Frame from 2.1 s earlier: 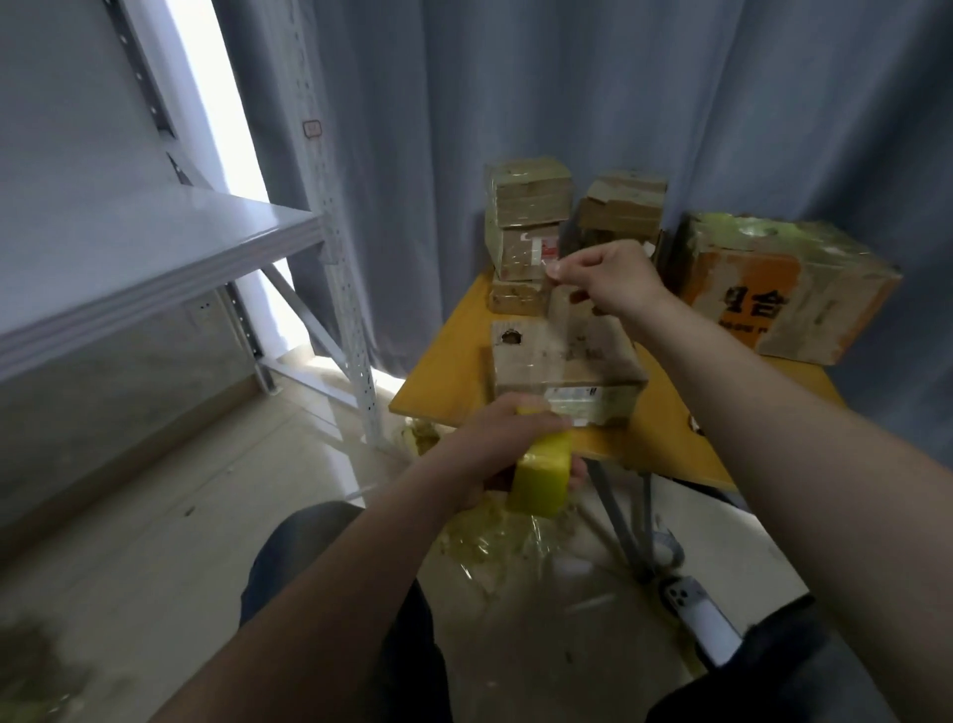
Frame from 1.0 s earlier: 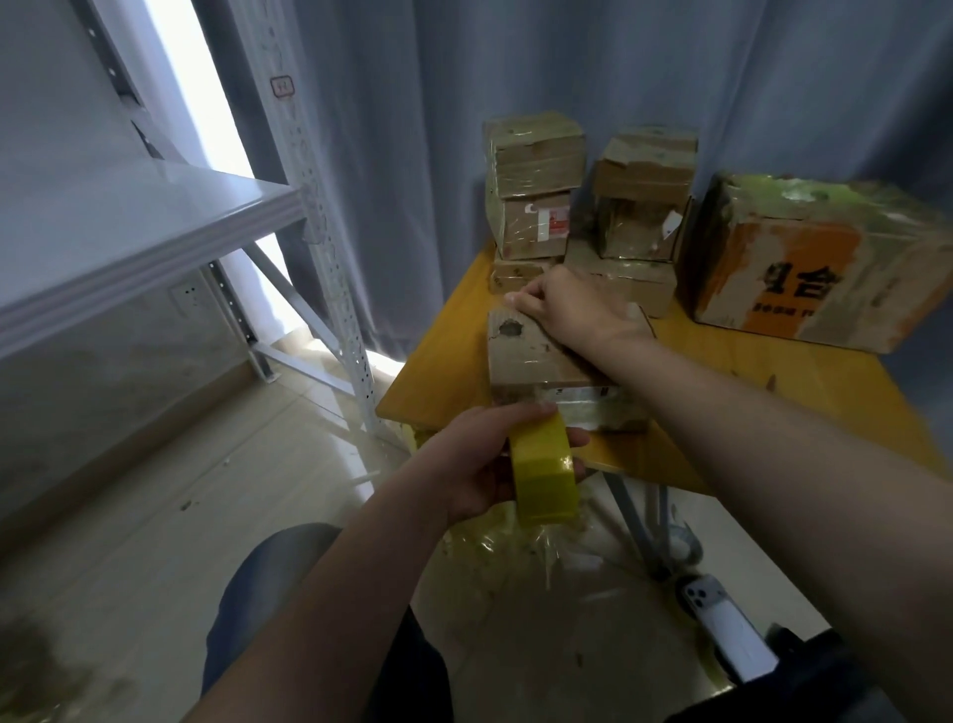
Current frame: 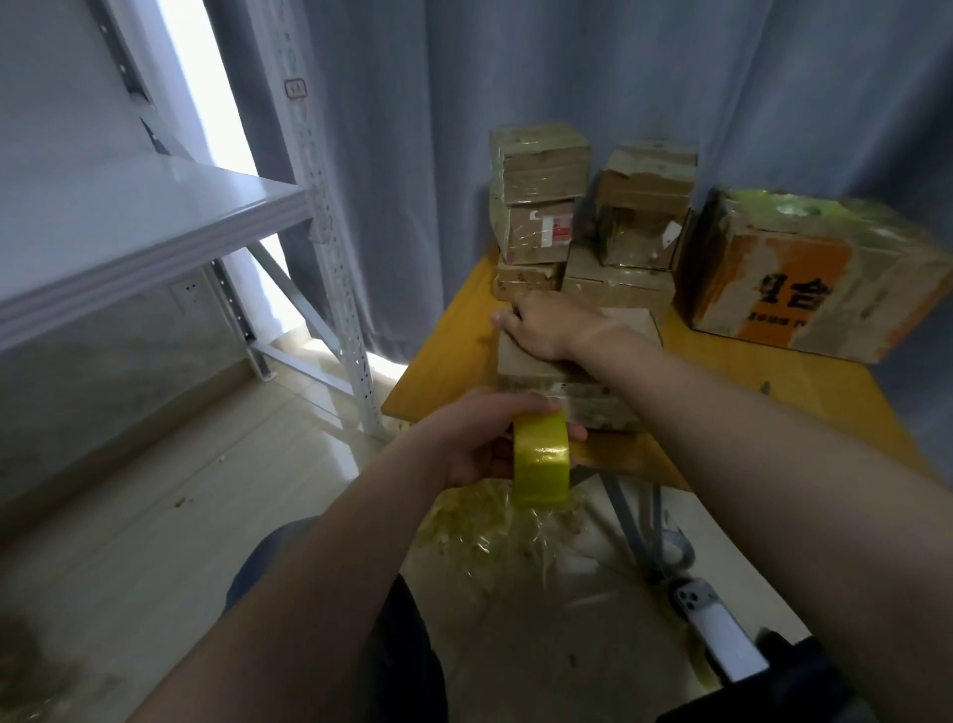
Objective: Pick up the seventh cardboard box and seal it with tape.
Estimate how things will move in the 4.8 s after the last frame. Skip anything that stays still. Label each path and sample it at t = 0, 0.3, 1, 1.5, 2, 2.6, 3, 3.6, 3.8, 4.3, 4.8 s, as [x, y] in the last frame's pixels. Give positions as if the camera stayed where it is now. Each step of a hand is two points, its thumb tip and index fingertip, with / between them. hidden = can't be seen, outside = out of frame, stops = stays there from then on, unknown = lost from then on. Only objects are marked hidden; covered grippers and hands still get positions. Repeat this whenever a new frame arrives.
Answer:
yellow tape roll: [541, 458] [546, 461] [627, 505] [632, 494] [609, 539] [638, 475] [632, 460] [628, 368] [579, 301] [513, 285] [586, 351]
small cardboard box with white labels: [573, 373] [573, 373] [573, 373] [593, 370] [605, 379] [606, 378] [600, 372] [576, 402] [561, 372] [544, 362] [533, 362]
left hand: [561, 405]/[564, 413] [562, 406]/[569, 418] [634, 460]/[624, 460] [541, 485]/[579, 388] [568, 452]/[555, 378] [583, 429]/[560, 312] [580, 411]/[589, 356] [558, 349]/[572, 325] [525, 315]/[524, 302] [558, 405]/[480, 321] [563, 405]/[502, 325]
right hand: [494, 312]/[518, 318] [501, 299]/[515, 296] [624, 430]/[647, 458] [645, 432]/[632, 452] [619, 487]/[611, 541] [656, 405]/[641, 458] [667, 399]/[646, 454] [656, 330]/[628, 344] [599, 287]/[584, 297] [524, 254]/[526, 300] [568, 269]/[580, 289]

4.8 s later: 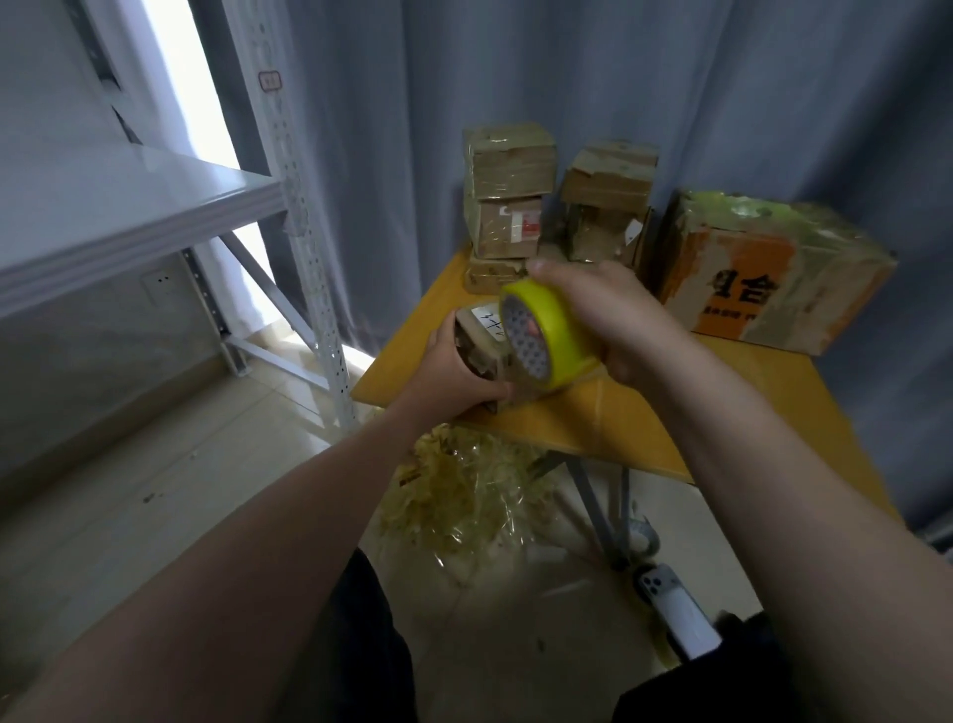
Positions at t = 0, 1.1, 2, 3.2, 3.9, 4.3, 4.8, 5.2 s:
yellow tape roll: [542, 335] [560, 442] [558, 441] [553, 300] [573, 337] [568, 451] [566, 451] [560, 452]
small cardboard box with white labels: [499, 350] [554, 344] [553, 347] [537, 368] [530, 364] [578, 347] [580, 348] [588, 355]
left hand: [525, 389]/[470, 315] [521, 402]/[514, 315] [519, 405]/[515, 307] [543, 393]/[498, 309] [550, 376]/[506, 300] [548, 380]/[523, 289] [541, 379]/[548, 317] [533, 378]/[566, 325]
right hand: [523, 256]/[539, 277] [559, 379]/[561, 413] [554, 381]/[568, 422] [588, 256]/[556, 306] [592, 251]/[569, 311] [583, 383]/[574, 449] [583, 384]/[571, 450] [577, 387]/[561, 453]

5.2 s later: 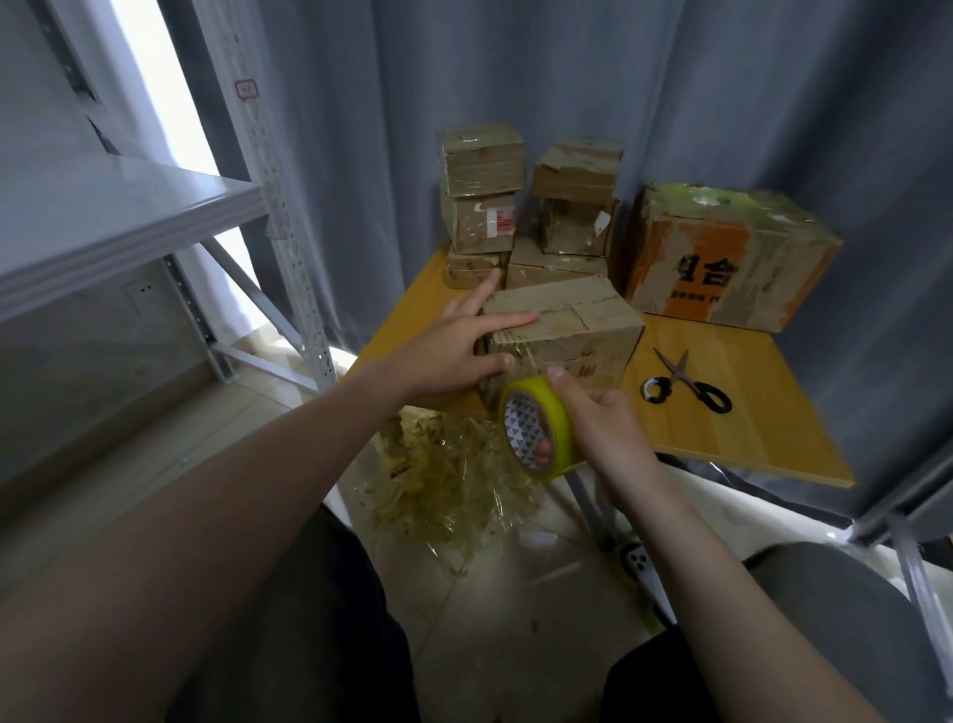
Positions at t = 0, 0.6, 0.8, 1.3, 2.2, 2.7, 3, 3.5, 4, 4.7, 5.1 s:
yellow tape roll: [536, 426] [554, 415] [545, 355] [505, 293] [544, 425] [534, 431] [529, 434] [515, 428] [501, 414] [477, 421] [500, 434]
small cardboard box with white labels: [560, 337] [568, 337] [553, 322] [506, 347] [540, 328] [556, 334] [559, 336] [571, 340] stops
left hand: [510, 360]/[538, 310] [518, 349]/[540, 315] [507, 307]/[521, 282] [508, 381]/[452, 297] [526, 386]/[472, 302] [517, 384]/[505, 287] [519, 381]/[526, 317] [516, 375]/[537, 317] [491, 337]/[481, 365] [509, 378]/[513, 403] [526, 383]/[527, 413]
right hand: [549, 364]/[538, 428] [573, 358]/[547, 405] [559, 338]/[543, 349] [541, 265]/[516, 302] [550, 370]/[538, 410] [546, 377]/[533, 415] [538, 380]/[529, 416] [505, 404]/[494, 421] [495, 423]/[518, 402] [518, 331]/[513, 308] [512, 335]/[510, 308]

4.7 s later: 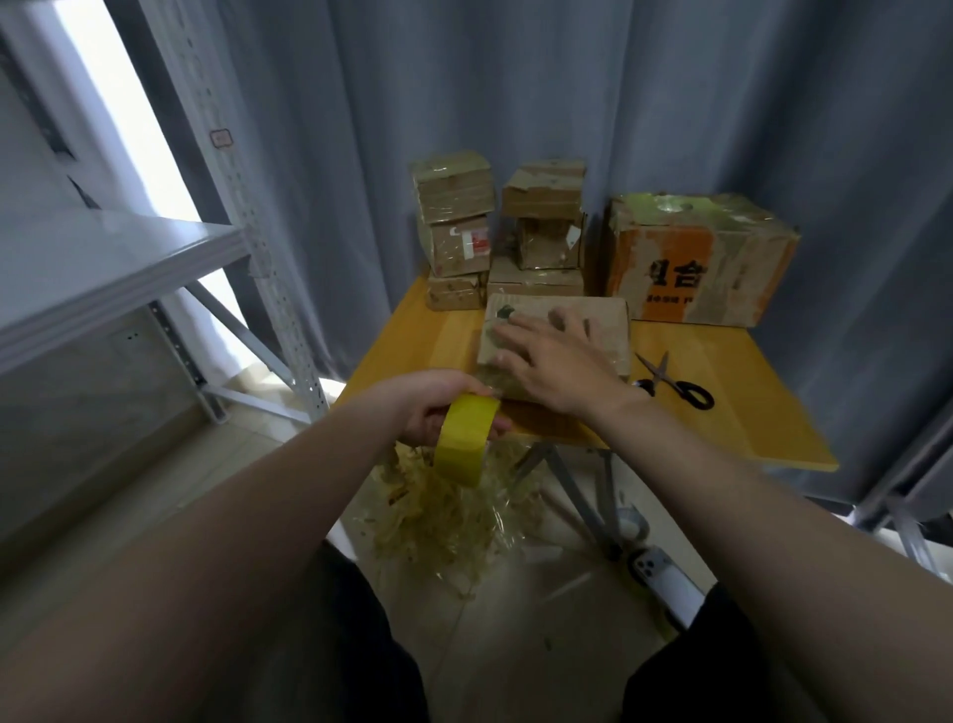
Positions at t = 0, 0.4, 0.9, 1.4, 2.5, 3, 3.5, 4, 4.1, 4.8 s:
yellow tape roll: [466, 438] [489, 449] [496, 455] [507, 457] [498, 466] [482, 484] [461, 445] [422, 380] [428, 380] [437, 361]
small cardboard box with white labels: [554, 343] [553, 346] [547, 352] [547, 352] [547, 352] [547, 352] [547, 352] [531, 358] [536, 360] [541, 345]
black-handled scissors: [667, 382] [667, 382] [647, 386] [663, 400] [568, 409] [579, 439] [688, 349] [676, 397] stops
left hand: [493, 393]/[500, 418] [510, 397]/[514, 426] [510, 399]/[511, 420] [516, 406]/[520, 418] [519, 419]/[524, 427] [518, 443]/[514, 454] [504, 403]/[500, 411] [427, 332]/[439, 334] [428, 331]/[445, 336] [448, 321]/[461, 333]
right hand: [498, 347]/[492, 325] [493, 352]/[489, 326] [654, 355]/[698, 365] [660, 399]/[700, 415] [572, 424]/[572, 423] [591, 473]/[580, 443] [662, 340]/[677, 365] [535, 337]/[513, 314] [500, 348]/[482, 317] [488, 396]/[474, 309]

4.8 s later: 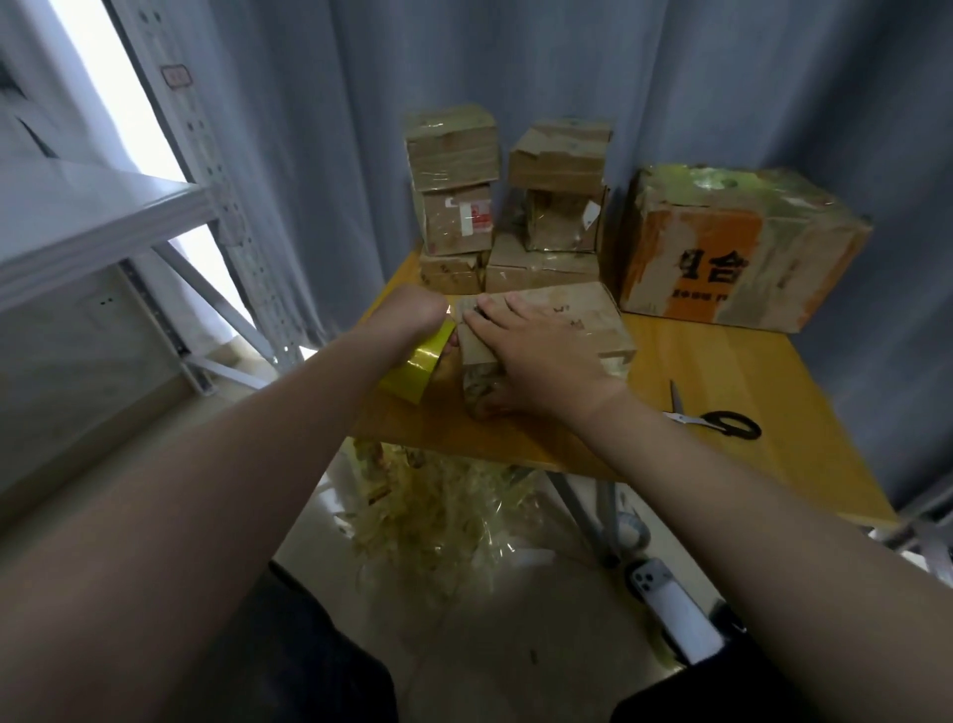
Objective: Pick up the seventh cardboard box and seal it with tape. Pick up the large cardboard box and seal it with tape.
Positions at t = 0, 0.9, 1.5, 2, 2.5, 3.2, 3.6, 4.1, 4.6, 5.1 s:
yellow tape roll: [420, 359] [416, 361] [405, 372] [404, 361] [497, 115] [571, 141] [691, 190] [688, 234] [723, 251] [630, 239]
small cardboard box with white labels: [543, 346] [539, 343] [495, 362] [510, 317] [625, 8] [570, 94] stops
large cardboard box with orange print: [739, 247] [739, 247] [739, 247] [739, 247] [739, 247] [739, 247] [739, 247] [730, 244] [810, 235] [780, 172]
left hand: [435, 313]/[450, 328] [422, 311]/[438, 327] [397, 316]/[421, 327] [423, 296]/[432, 305] [525, 35]/[524, 44] [587, 56]/[605, 78] [694, 124]/[718, 138] [689, 175]/[712, 187] [733, 180]/[757, 200] [648, 153]/[667, 182]
right hand: [476, 407]/[464, 302] [464, 379]/[458, 334] [537, 360]/[527, 358] [507, 357]/[548, 315] [606, 21]/outside [676, 77]/[697, 63] [846, 200]/[869, 228] [843, 203]/[811, 269] [927, 214]/[945, 255] [831, 116]/outside

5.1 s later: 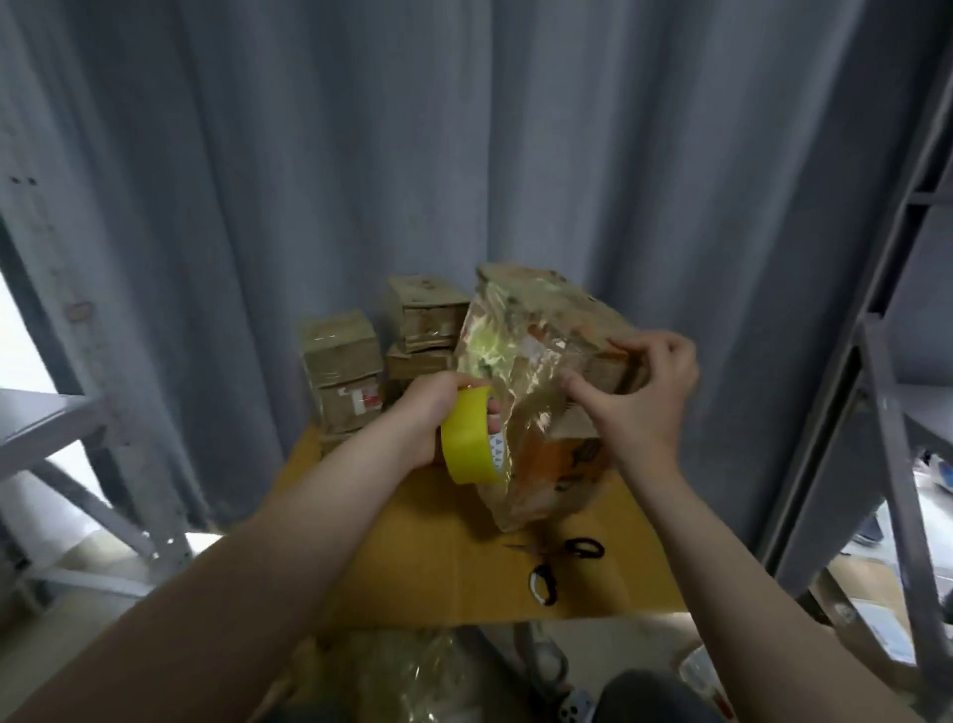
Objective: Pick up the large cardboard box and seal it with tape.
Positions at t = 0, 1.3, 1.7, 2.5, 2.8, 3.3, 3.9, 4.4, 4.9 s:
yellow tape roll: [474, 435] [377, 655] [380, 681] [380, 643] [417, 622] [437, 647] [459, 650] stops
large cardboard box with orange print: [548, 395] [351, 491] [370, 491] [384, 502] stops
left hand: [474, 382]/[491, 395] [373, 547]/[395, 567] [402, 562]/[406, 622] [382, 577]/[405, 538] [434, 562]/[424, 465] [483, 596]/[481, 593] [478, 565]/[496, 595] [479, 569]/[506, 624] [483, 569]/[494, 600]
right hand: [558, 375]/[605, 350] [429, 484]/[444, 431] [423, 498]/[465, 430] [385, 572]/[387, 571] [427, 526]/[430, 535] [476, 414]/[477, 422] [449, 409]/[458, 412] [454, 430]/[491, 372] [406, 490]/[436, 461]

